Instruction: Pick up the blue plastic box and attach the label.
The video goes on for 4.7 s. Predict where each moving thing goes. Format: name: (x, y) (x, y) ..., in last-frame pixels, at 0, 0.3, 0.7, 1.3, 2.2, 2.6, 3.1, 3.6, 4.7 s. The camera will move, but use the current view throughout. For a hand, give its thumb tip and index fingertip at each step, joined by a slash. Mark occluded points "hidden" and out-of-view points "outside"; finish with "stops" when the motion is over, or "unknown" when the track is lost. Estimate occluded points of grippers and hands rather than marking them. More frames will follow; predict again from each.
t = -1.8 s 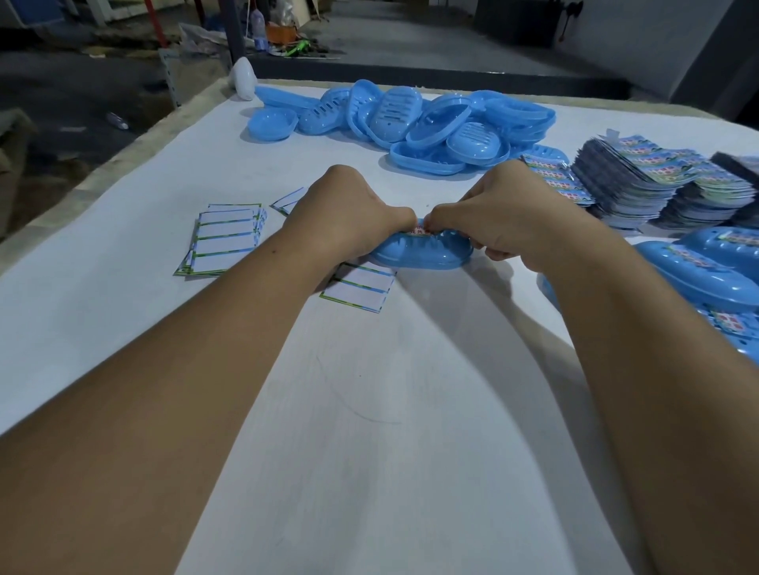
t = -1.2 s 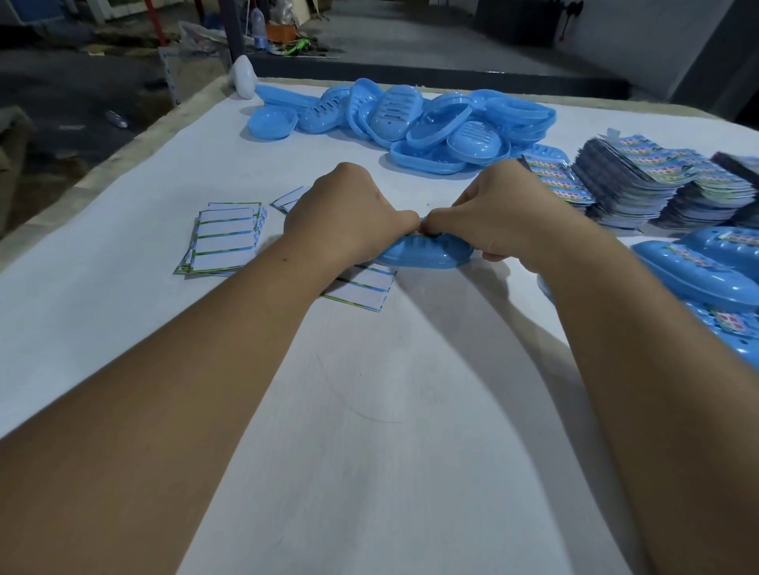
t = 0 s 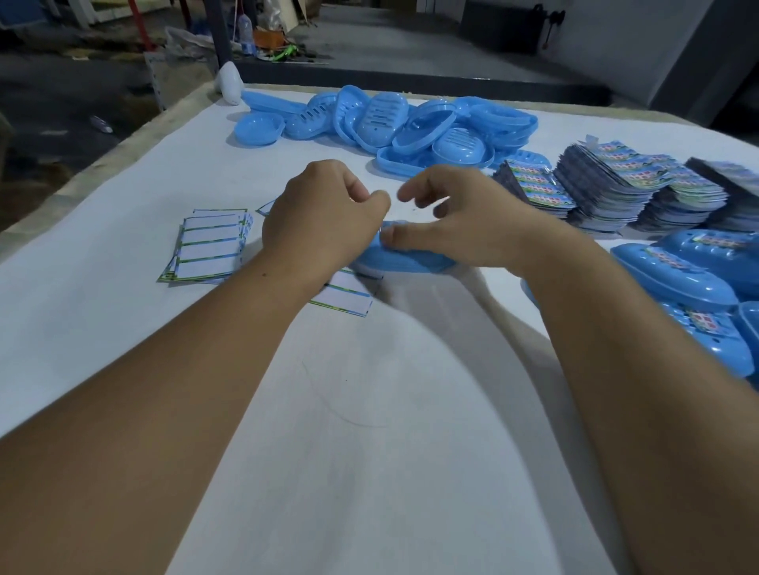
blue plastic soap box: (406, 251) (400, 240) (430, 233) (722, 254) (719, 261) stops
blue plastic soap box: (410, 165) (410, 165) (410, 165) (410, 165) (410, 165) (410, 165) (406, 168) (409, 143) (390, 219)
colorful sticker label: (405, 232) (405, 231) (430, 226) hidden hidden hidden hidden hidden hidden
left hand: (382, 190)/(360, 204) (378, 176)/(359, 190) (376, 179)/(355, 192) (388, 183)/(368, 197) (386, 200)/(366, 213) (374, 186)/(365, 194) (396, 173)/(389, 159) (399, 122)/(391, 129) (385, 249)/(374, 174)
right hand: (380, 236)/(399, 204) (378, 269)/(385, 216) (388, 248)/(423, 214) (659, 238)/(704, 235) (444, 207)/(456, 199) (398, 210)/(403, 201) (410, 199)/(423, 163) (423, 195)/(451, 129) (395, 226)/(405, 188)

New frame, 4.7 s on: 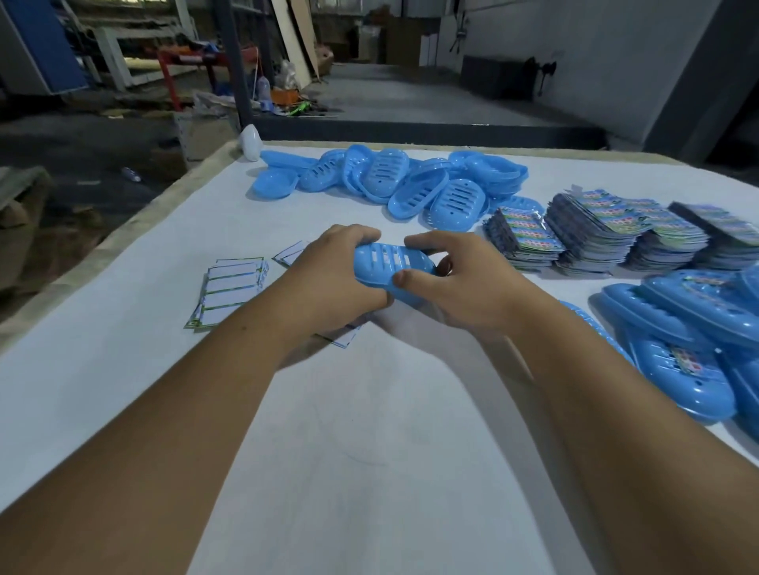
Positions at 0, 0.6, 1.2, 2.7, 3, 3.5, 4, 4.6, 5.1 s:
blue plastic soap box: (393, 268) (402, 284) (406, 288) (397, 293) stops
sheet of colorful labels: hidden hidden (520, 223) hidden (376, 239) (403, 264) (408, 272) (412, 282) (406, 280)
colorful sticker label: hidden hidden hidden hidden (376, 216) (402, 227) (401, 234) (402, 243) (412, 242)
colorful sticker label: hidden hidden hidden hidden (375, 238) (404, 251) (407, 259) (411, 270) (407, 265)
left hand: (389, 294)/(378, 226) (412, 305)/(401, 252) (407, 281)/(401, 259) (358, 202)/(379, 248) (357, 235)/(363, 255) (367, 225)/(369, 251) (384, 226)/(388, 245) (390, 234)/(397, 245) (377, 234)/(381, 252)
right hand: (397, 273)/(407, 237) (402, 293)/(416, 268) (516, 255)/(533, 246) (408, 227)/(418, 233) (356, 283)/(375, 272) (422, 220)/(444, 217) (403, 231)/(411, 241) (406, 234)/(405, 255) (422, 232)/(424, 253)

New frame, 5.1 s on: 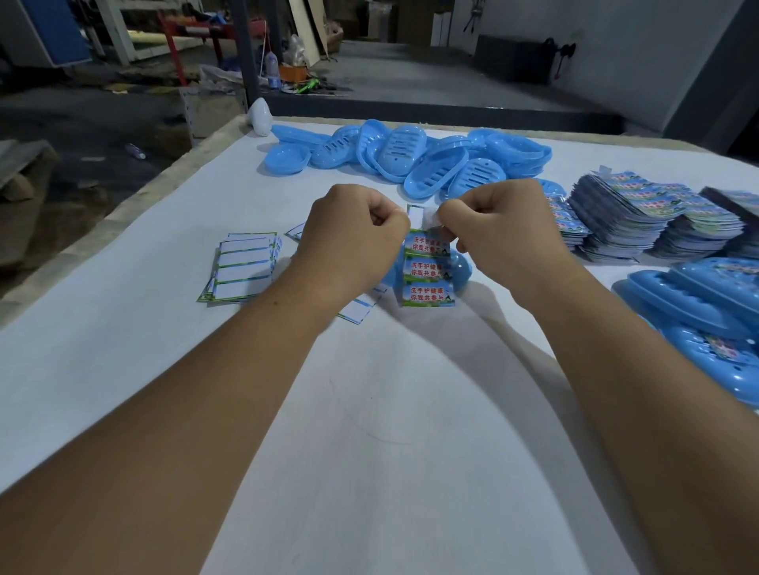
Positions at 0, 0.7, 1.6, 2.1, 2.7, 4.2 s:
sheet of colorful labels: (428, 257) (378, 253) (348, 296) (348, 296) (348, 296) hidden
colorful sticker label: (433, 219) (446, 215) (429, 218) (423, 222) (416, 224) (419, 254)
colorful sticker label: (427, 243) (381, 240) hidden hidden hidden hidden
left hand: (397, 209)/(400, 228) (348, 204)/(339, 232) (434, 211)/(407, 238) (424, 213)/(423, 231) (418, 207)/(403, 232) (414, 233)/(390, 260)
right hand: (444, 208)/(445, 232) (472, 204)/(461, 226) (446, 210)/(439, 237) (433, 215)/(429, 240) (429, 201)/(416, 236) (424, 243)/(448, 264)

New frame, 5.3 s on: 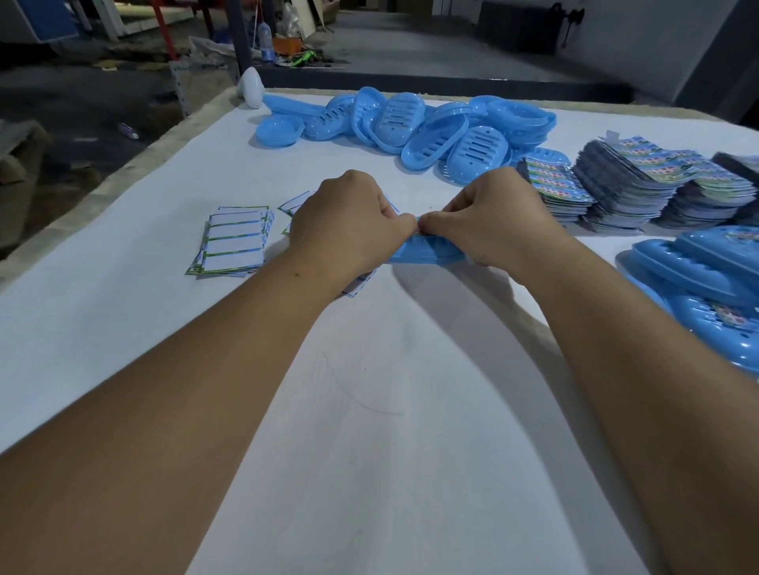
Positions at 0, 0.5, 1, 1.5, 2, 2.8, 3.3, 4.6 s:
blue plastic soap box: (421, 247) (421, 246) (418, 240) (410, 239) (507, 223) outside outside outside
colorful sticker label: (419, 230) (418, 230) (415, 229) (414, 230) (512, 218) outside hidden hidden
left hand: (411, 214)/(385, 234) (408, 211)/(382, 222) (394, 177)/(371, 203) (384, 157)/(367, 188) (406, 163)/(383, 188) (419, 174)/(396, 193) (420, 175)/(397, 196) (357, 184)/(350, 196)
right hand: (420, 218)/(441, 233) (414, 220)/(445, 236) (446, 183)/(468, 217) (397, 260)/(396, 200) (480, 236)/(513, 185) outside outside (427, 213)/(430, 203)

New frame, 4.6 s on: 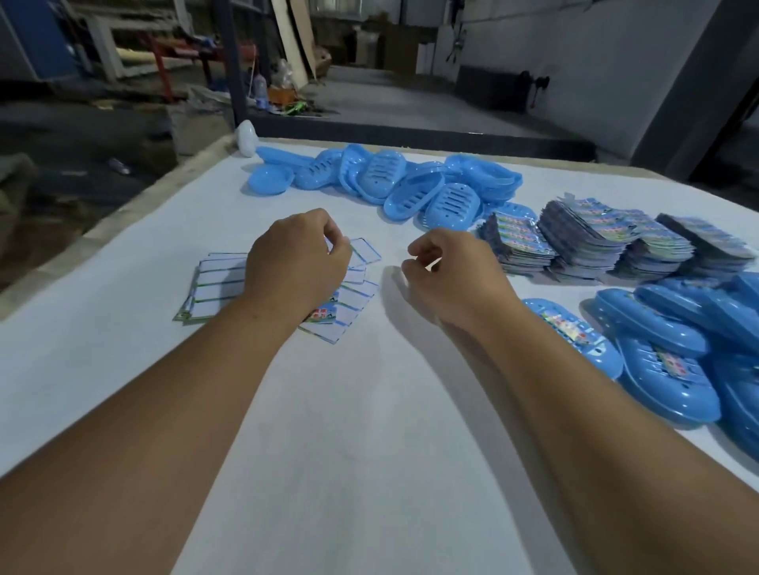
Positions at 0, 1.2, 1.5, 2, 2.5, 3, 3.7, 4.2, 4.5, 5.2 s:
blue plastic soap box: (414, 194) (400, 189) (396, 236) (413, 274) (406, 287) (409, 296) stops
sheet of colorful labels: (326, 302) (326, 302) (326, 302) (326, 302) (314, 298) (357, 243) (386, 251) (389, 259) (393, 264) (386, 264)
colorful sticker label: hidden hidden hidden hidden hidden (365, 230) (388, 237) (388, 244) (391, 247) (394, 248)
left hand: (341, 234)/(335, 245) (378, 170)/(377, 179) (347, 197)/(362, 208) (339, 245)/(307, 249) (342, 285)/(302, 232) (360, 224)/(341, 194) (365, 227)/(358, 192) (381, 235)/(374, 204) (385, 240)/(382, 212) (367, 235)/(364, 210)
right hand: (406, 262)/(409, 253) (434, 243)/(442, 212) (382, 275)/(400, 198) (396, 294)/(409, 242) (381, 301)/(402, 243) (380, 239)/(408, 231) (403, 235)/(427, 230) (390, 236)/(390, 259) (394, 244)/(398, 266) (401, 238)/(400, 260)

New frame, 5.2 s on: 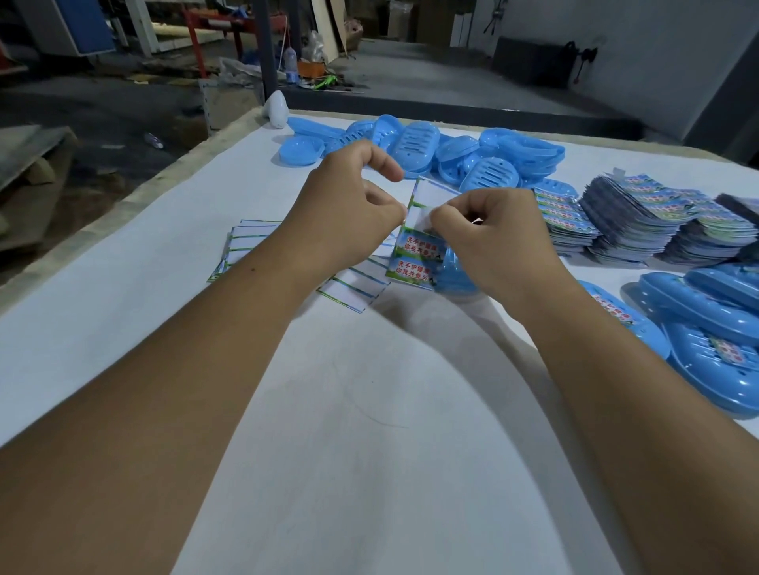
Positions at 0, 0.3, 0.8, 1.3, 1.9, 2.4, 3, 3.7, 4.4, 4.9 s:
sheet of colorful labels: (420, 235) (410, 236) (383, 237) (347, 265) (354, 280) (354, 280) (354, 280) (354, 280) hidden hidden
colorful sticker label: (428, 221) (427, 221) (433, 214) (439, 218) (430, 225) (434, 234) (425, 214) (438, 223) (444, 250) (445, 253)
left hand: (401, 206)/(400, 178) (390, 205)/(384, 181) (365, 201)/(354, 185) (329, 234)/(320, 219) (429, 214)/(422, 236) (422, 215)/(422, 237) (413, 187)/(405, 213) (426, 200)/(410, 227) (429, 236)/(416, 254) (430, 235)/(416, 251)
right hand: (436, 209)/(433, 233) (439, 214)/(445, 243) (457, 207)/(463, 227) (456, 207)/(460, 228) (440, 217)/(450, 239) (440, 221)/(438, 239) (447, 210)/(452, 236) (454, 209)/(477, 237) (457, 241)/(480, 260) (457, 241)/(477, 264)

